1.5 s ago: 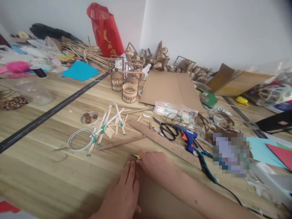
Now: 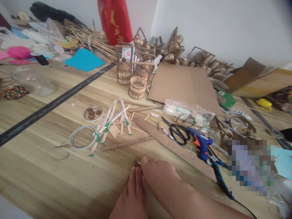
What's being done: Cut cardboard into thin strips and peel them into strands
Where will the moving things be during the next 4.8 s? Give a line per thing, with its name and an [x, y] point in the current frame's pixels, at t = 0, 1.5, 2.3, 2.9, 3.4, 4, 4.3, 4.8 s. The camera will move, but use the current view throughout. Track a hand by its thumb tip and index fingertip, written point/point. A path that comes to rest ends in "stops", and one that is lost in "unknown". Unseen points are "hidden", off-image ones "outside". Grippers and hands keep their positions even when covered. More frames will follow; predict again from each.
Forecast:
yellow and black utility knife: [140, 164] [161, 180] [145, 165] [148, 169] [160, 178] [163, 176] [144, 165] [143, 166]
cardboard sheet with barcode: [153, 206] [157, 200] [158, 204] [157, 204] [160, 202] [159, 203] [159, 205] [159, 207]
left hand: [137, 197]/[140, 173] [138, 198]/[140, 176] [143, 196]/[143, 174] [139, 196]/[141, 177] [141, 198]/[140, 177] [139, 198]/[140, 176] [139, 197]/[142, 173] [141, 196]/[142, 174]
right hand: [147, 170]/[145, 166] [172, 182]/[167, 183] [151, 170]/[151, 169] [163, 175]/[155, 173] [176, 181]/[165, 181] [165, 177]/[167, 179] [149, 169]/[150, 168] [151, 171]/[149, 169]

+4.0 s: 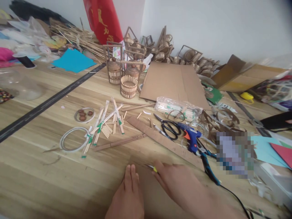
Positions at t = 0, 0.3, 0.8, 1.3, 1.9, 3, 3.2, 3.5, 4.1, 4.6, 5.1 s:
yellow and black utility knife: [156, 170] [138, 162] [137, 163] [137, 162] [137, 162] [147, 168] [154, 172] [172, 174] [178, 149] [188, 160] [188, 160]
cardboard sheet with barcode: [154, 197] [154, 199] [153, 200] [153, 199] [153, 199] [153, 196] [154, 195] [161, 194] [164, 201] [165, 216] outside
left hand: [134, 194]/[135, 173] [134, 193]/[137, 170] [136, 191]/[137, 170] [137, 192]/[137, 171] [138, 192]/[137, 171] [136, 194]/[137, 173] [137, 195]/[138, 173] [140, 205]/[138, 174] [150, 188]/[150, 170] [155, 209]/[149, 187] [159, 216]/[149, 209]
right hand: [158, 172]/[160, 173] [143, 166]/[144, 164] [145, 167]/[143, 165] [147, 167]/[144, 166] [146, 167]/[144, 166] [161, 171]/[154, 171] [169, 174]/[159, 174] [177, 170]/[173, 170] [174, 161]/[173, 156] [175, 204]/[184, 202] outside

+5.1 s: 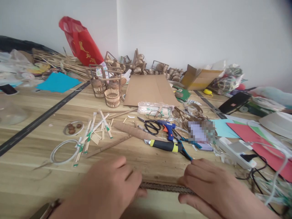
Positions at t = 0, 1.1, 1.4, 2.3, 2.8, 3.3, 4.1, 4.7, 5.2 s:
yellow and black utility knife: [164, 145] [159, 144] [158, 144] [161, 202] [156, 200] [158, 202] [161, 200] [159, 201] [160, 203]
cardboard sheet with barcode: [159, 187] [142, 176] [140, 176] [139, 177] stops
left hand: [139, 184]/[133, 183] [115, 218]/[125, 205] outside/[122, 205] [116, 215]/[123, 206] [114, 216]/[126, 204] [112, 214]/[126, 203] [128, 216]/[133, 205] stops
right hand: [177, 195]/[178, 191] [172, 149]/[162, 143] [174, 150]/[161, 143] [170, 199]/[164, 201] [161, 199]/[162, 199] [163, 198]/[167, 200] [164, 203]/[168, 198] [163, 205]/[165, 201] [164, 205]/[168, 205]

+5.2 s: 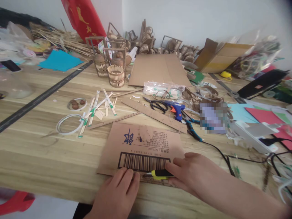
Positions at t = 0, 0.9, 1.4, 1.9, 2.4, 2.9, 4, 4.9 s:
yellow and black utility knife: [165, 174] [195, 183] [220, 187] [194, 181] [147, 170] [138, 170] [177, 174] [133, 171]
cardboard sheet with barcode: [143, 152] [143, 152] [143, 153] [146, 153] [152, 150] [151, 148] [151, 151] [152, 149]
left hand: [129, 182]/[137, 174] [119, 184]/[135, 174] [116, 186]/[134, 175] [105, 181]/[116, 168] [106, 180]/[115, 175] [103, 182]/[116, 175] [107, 186]/[117, 177] [105, 186]/[112, 181]
right hand: [168, 177]/[172, 177] [214, 175]/[208, 186] [229, 177]/[231, 183] [198, 183]/[195, 180] [150, 173]/[153, 172] [143, 174]/[145, 170] [179, 172]/[180, 173] [136, 176]/[138, 171]

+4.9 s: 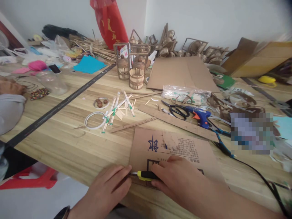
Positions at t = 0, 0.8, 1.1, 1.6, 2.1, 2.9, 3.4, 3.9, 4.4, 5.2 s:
yellow and black utility knife: [150, 176] [150, 176] [157, 178] [171, 158] [174, 148] [202, 150] stops
cardboard sheet with barcode: [173, 156] [173, 156] [169, 150] [165, 150] [164, 152] [169, 155] [169, 155] [167, 148] [171, 141] [164, 140]
thin cardboard strip: hidden hidden [150, 203] [182, 202] [149, 208] [154, 148] [203, 113] [195, 119] [208, 111] [132, 101]
left hand: [125, 184]/[130, 181] [126, 181]/[130, 179] [128, 187]/[132, 183] [121, 184]/[135, 181] [121, 185]/[133, 184] [133, 140]/[137, 130] unknown
right hand: [153, 181]/[156, 176] [155, 183]/[157, 180] [165, 180]/[166, 184] [170, 162]/[166, 157] [162, 177]/[151, 159] [179, 171]/[166, 165] [205, 134]/[197, 129] [204, 137]/[201, 138] [214, 134]/[206, 137] [202, 143]/[199, 148]

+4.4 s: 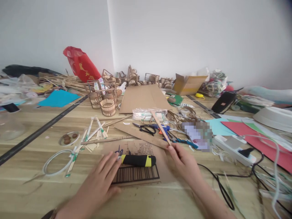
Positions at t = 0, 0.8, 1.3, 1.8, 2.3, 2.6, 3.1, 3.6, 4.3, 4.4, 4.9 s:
yellow and black utility knife: [137, 161] [137, 161] [137, 161] [133, 172] [179, 132] [175, 138] [141, 166] [137, 165] stops
cardboard sheet with barcode: [135, 163] [133, 164] [130, 174] [122, 182] [129, 158] [137, 175] [130, 188] stops
thin cardboard strip: [161, 128] [102, 131] [90, 138] [99, 145] [58, 113] [96, 141] [105, 131] [123, 139] [121, 142] [121, 143] [119, 140]
left hand: [121, 185]/[124, 161] [96, 164]/[100, 162] [88, 162]/[91, 162] [79, 176]/[91, 169] [82, 156]/[85, 171] [104, 157]/[97, 172] [110, 153]/[112, 170] [130, 151]/[131, 166] [133, 161]/[134, 164] [133, 159]/[133, 164] [136, 163]/[132, 165]
right hand: [167, 147]/[166, 150] [164, 156]/[165, 161] [161, 159]/[160, 156] [149, 182]/[145, 168] [189, 145]/[179, 143] [185, 149]/[179, 143] [152, 172]/[151, 162] [130, 182]/[131, 178] [140, 176]/[135, 181] stops

